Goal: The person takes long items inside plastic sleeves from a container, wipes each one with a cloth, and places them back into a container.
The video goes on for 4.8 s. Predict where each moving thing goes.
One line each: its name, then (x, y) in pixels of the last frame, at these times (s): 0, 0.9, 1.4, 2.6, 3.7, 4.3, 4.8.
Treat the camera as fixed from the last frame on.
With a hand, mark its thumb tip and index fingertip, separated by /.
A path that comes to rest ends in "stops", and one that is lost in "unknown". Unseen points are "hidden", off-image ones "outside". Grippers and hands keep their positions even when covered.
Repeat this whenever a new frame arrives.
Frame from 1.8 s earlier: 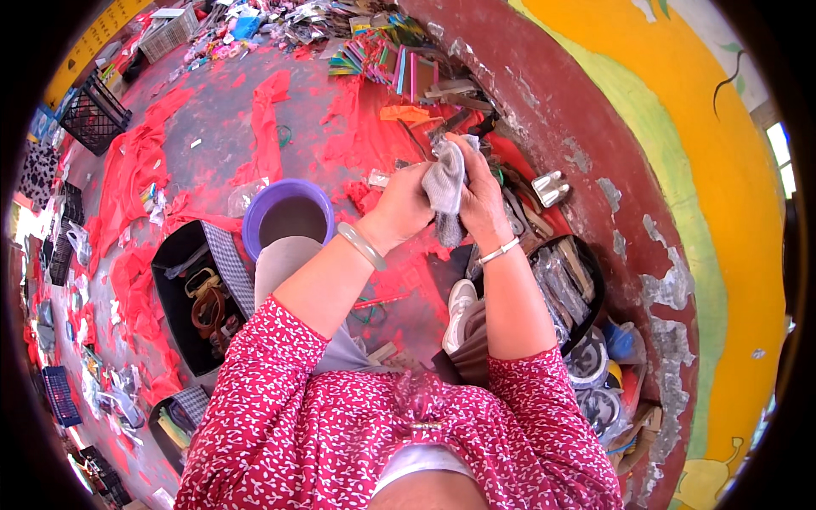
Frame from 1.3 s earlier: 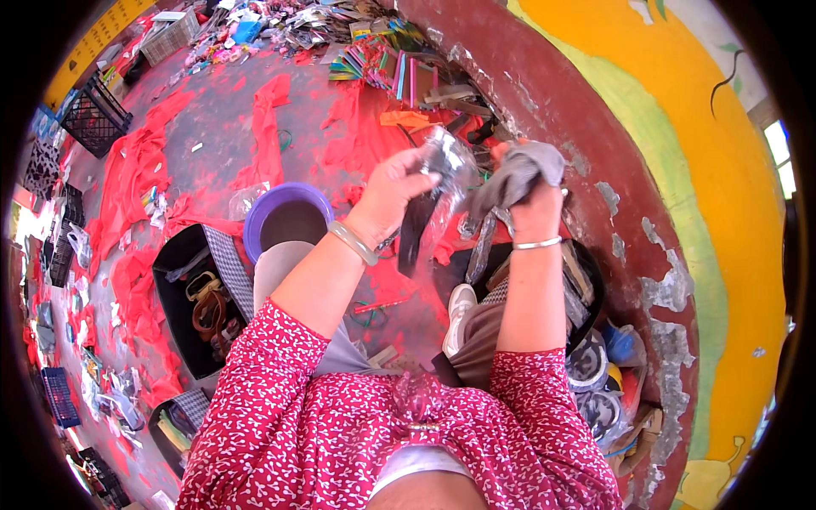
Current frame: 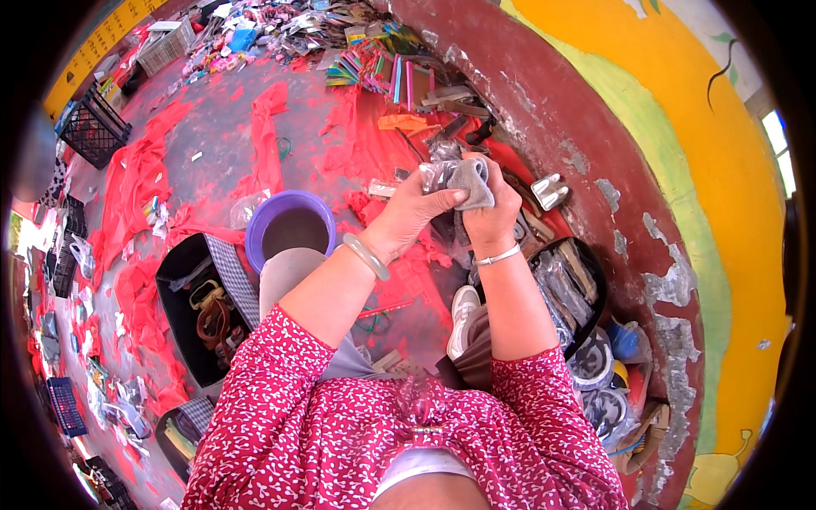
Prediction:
gray cleaning cloth: (473, 185) (498, 187) (488, 197) (498, 176) (471, 192) (452, 189) (476, 170)
dark belt in clear plastic sleeve: (441, 191) (449, 222) (431, 188) (421, 172) (446, 227) (430, 228) (448, 228)
left hand: (464, 191)/(465, 170) (435, 161)/(463, 162) (394, 141)/(422, 131) (417, 151)/(424, 133) (445, 189)/(453, 168) (425, 162)/(442, 159) (454, 192)/(469, 191)
right hand: (457, 176)/(469, 156) (507, 163)/(485, 160) (467, 153)/(452, 148) (519, 170)/(493, 142) (482, 177)/(483, 161) (440, 189)/(440, 156) (490, 157)/(476, 152)

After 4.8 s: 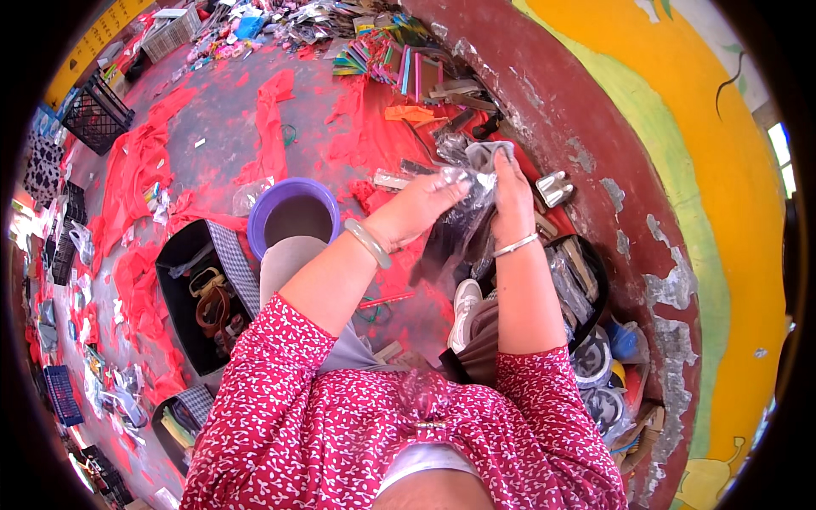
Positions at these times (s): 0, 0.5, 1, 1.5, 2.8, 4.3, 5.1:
gray cleaning cloth: (486, 163) (461, 162) (480, 163) (456, 160) (440, 230) (452, 274) (460, 254)
dark belt in clear plastic sleeve: (456, 219) (441, 223) (454, 217) (433, 192) (381, 168) (207, 293) (216, 269)
left hand: (465, 184)/(480, 184) (453, 170)/(466, 166) (461, 179)/(477, 171) (443, 154)/(453, 140) (329, 115)/(335, 105) (184, 294)/(186, 286) (217, 286)/(213, 289)
right hand: (501, 151)/(487, 145) (449, 166)/(455, 141) (495, 153)/(482, 153) (461, 161)/(445, 152) (434, 261)/(431, 249) (444, 258)/(448, 264) (454, 264)/(455, 271)

